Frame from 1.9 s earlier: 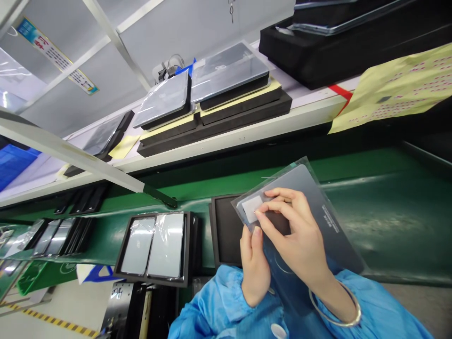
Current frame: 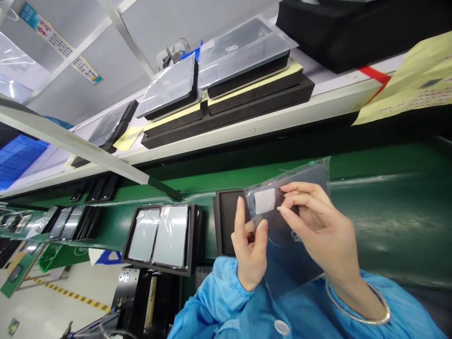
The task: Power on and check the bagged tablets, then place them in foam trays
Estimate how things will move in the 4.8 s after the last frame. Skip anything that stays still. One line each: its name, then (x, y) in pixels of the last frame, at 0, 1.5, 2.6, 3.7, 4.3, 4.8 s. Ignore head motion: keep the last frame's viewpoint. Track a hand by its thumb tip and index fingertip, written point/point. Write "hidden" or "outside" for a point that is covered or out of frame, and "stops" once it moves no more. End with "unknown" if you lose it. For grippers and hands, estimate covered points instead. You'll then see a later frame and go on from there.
bagged grey tablet: (293, 231) (298, 231) (270, 231) (245, 218) stops
bagged grey tablet: (319, 224) (319, 224) (319, 224) (306, 238) (395, 289) (375, 304)
left hand: (261, 221)/(243, 199) (259, 227)/(231, 203) (220, 202)/(218, 197) (267, 218)/(255, 203) (306, 253)/(363, 252) (294, 278)/(374, 296)
right hand: (280, 206)/(281, 210) (271, 205)/(270, 208) (286, 217)/(282, 198) (305, 219)/(303, 218) (378, 282)/(369, 280) (364, 291)/(345, 280)

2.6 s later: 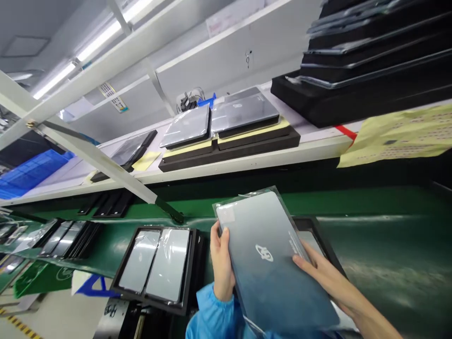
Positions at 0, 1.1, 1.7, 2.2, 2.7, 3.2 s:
bagged grey tablet: (272, 259) (247, 242) stops
bagged grey tablet: (312, 247) (307, 274) (359, 315) (339, 328) (334, 318) (324, 317)
left hand: (225, 225)/(223, 221) (271, 249)/(259, 232) (297, 271)/(336, 267) (290, 296)/(340, 298) outside/(304, 314) (289, 309)/(286, 315)
right hand: (288, 247)/(284, 228) (310, 254)/(309, 253) (379, 322)/(375, 325) (366, 331)/(348, 320) outside/(360, 336) outside/(354, 337)

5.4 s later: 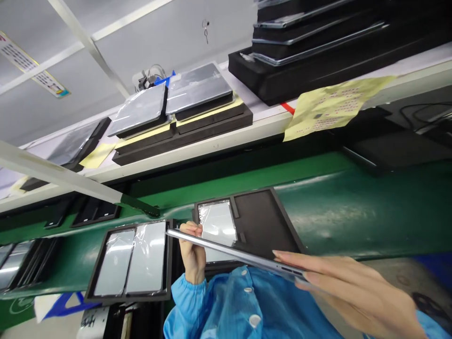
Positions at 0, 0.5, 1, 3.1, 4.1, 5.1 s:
bagged grey tablet: (244, 259) (243, 256) (242, 252) (302, 262) (283, 256) (250, 236)

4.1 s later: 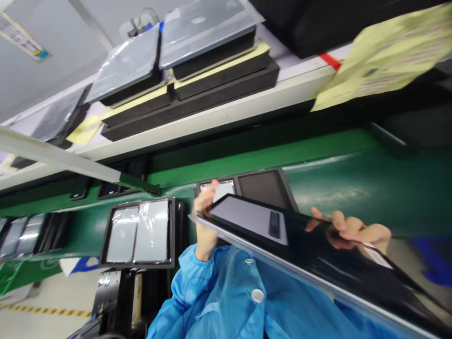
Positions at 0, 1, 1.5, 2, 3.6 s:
bagged grey tablet: (222, 193) hidden hidden hidden (222, 212)
bagged grey tablet: (304, 250) (275, 225) (281, 234) (281, 235) hidden
left hand: (222, 217)/(219, 203) (201, 195)/(226, 192) (194, 201)/(224, 199) (200, 195)/(222, 189) (217, 217)/(209, 208)

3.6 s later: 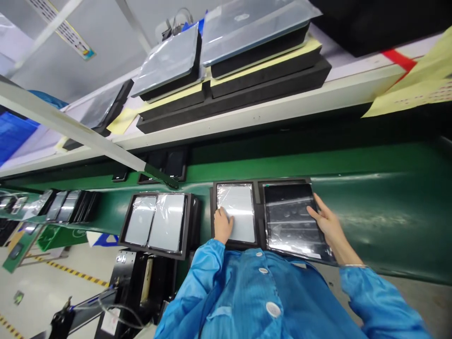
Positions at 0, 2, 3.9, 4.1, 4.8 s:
bagged grey tablet: (236, 213) (223, 217) (164, 63) stops
black foam tray with two tablets: (164, 166) (164, 166) (164, 166) (164, 166) (189, 168)
left hand: (231, 217)/(223, 207) (205, 218)/(197, 212) (92, 18)/(80, 4) (150, 136)/(146, 127) (213, 178)/(211, 175)

